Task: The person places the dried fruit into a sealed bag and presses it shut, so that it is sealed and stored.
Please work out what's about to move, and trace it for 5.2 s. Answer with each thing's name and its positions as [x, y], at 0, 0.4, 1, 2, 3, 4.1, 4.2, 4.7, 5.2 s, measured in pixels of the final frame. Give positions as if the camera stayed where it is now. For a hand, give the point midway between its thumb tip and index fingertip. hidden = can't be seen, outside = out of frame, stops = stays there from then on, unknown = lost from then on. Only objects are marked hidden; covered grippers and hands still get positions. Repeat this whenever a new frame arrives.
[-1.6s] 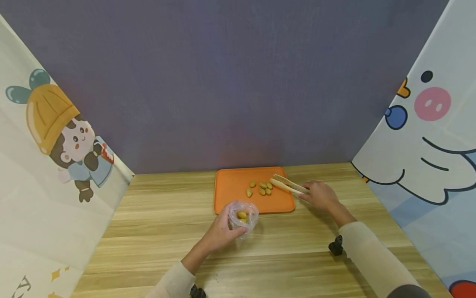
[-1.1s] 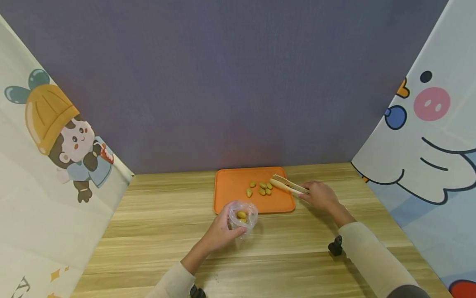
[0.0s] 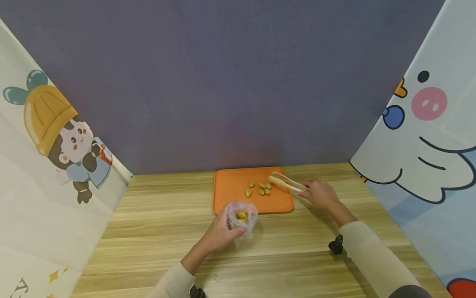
pale yellow tongs: [289, 184] [289, 183] [290, 184] [288, 186] [286, 193] [276, 206] [275, 207] [274, 205] [278, 195]
yellow-green dried fruit: [271, 177] [271, 176] [271, 177] [266, 179] [260, 187] [249, 203] [248, 205] hidden hidden
right hand: [304, 193] [304, 193] [305, 193] [303, 193] [301, 200] [291, 213] [290, 213] [289, 211] [293, 202]

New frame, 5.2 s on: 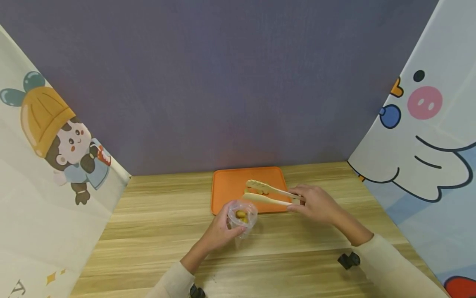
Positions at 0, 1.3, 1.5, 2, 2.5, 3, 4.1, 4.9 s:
pale yellow tongs: [275, 195] [270, 194] [269, 195] [268, 196] [266, 196] [265, 196] [265, 196] [268, 194]
right hand: [290, 202] [282, 199] [280, 201] [278, 201] [276, 201] [275, 200] [275, 201] [279, 200]

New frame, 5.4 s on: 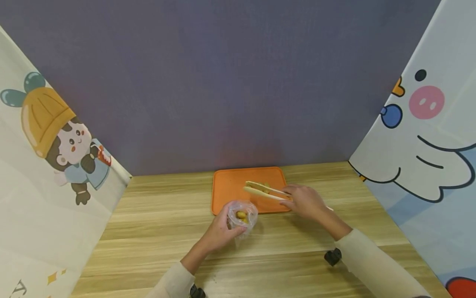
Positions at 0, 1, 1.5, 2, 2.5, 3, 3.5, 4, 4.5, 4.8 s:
pale yellow tongs: [271, 192] [273, 197] [270, 204] [269, 208] [270, 204] [277, 194] [280, 191] [284, 191] stops
yellow-green dried fruit: [248, 186] [246, 192] [244, 200] [242, 205] hidden hidden hidden hidden hidden hidden
right hand: [284, 198] [288, 203] [285, 210] [284, 214] [284, 210] [289, 201] [292, 199] [296, 198] [301, 200] [301, 201]

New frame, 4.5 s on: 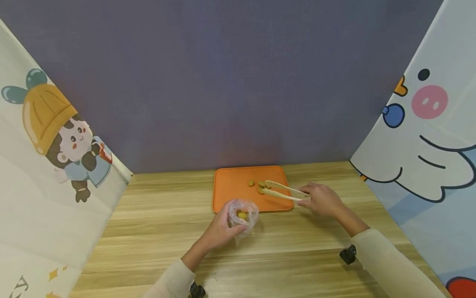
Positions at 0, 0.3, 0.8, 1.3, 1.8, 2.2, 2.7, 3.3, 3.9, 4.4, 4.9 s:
yellow-green dried fruit: [267, 190] [267, 190] [267, 190] [267, 189] [267, 188] [267, 187] [267, 187] [266, 185] [261, 185] [256, 186] [252, 188]

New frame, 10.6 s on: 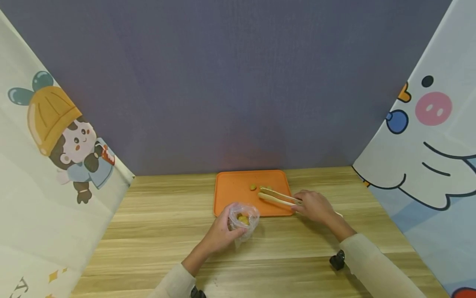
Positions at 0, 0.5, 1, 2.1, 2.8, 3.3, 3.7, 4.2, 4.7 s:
pale yellow tongs: [284, 199] [285, 198] [285, 196] [284, 201] [279, 207] [274, 207] [277, 201] [282, 192] [287, 188]
yellow-green dried fruit: [263, 192] [263, 191] [261, 190] [256, 196] [251, 205] hidden hidden hidden hidden
right hand: [296, 204] [297, 204] [297, 204] [299, 208] [293, 214] [290, 214] [292, 207] [295, 201] [299, 198]

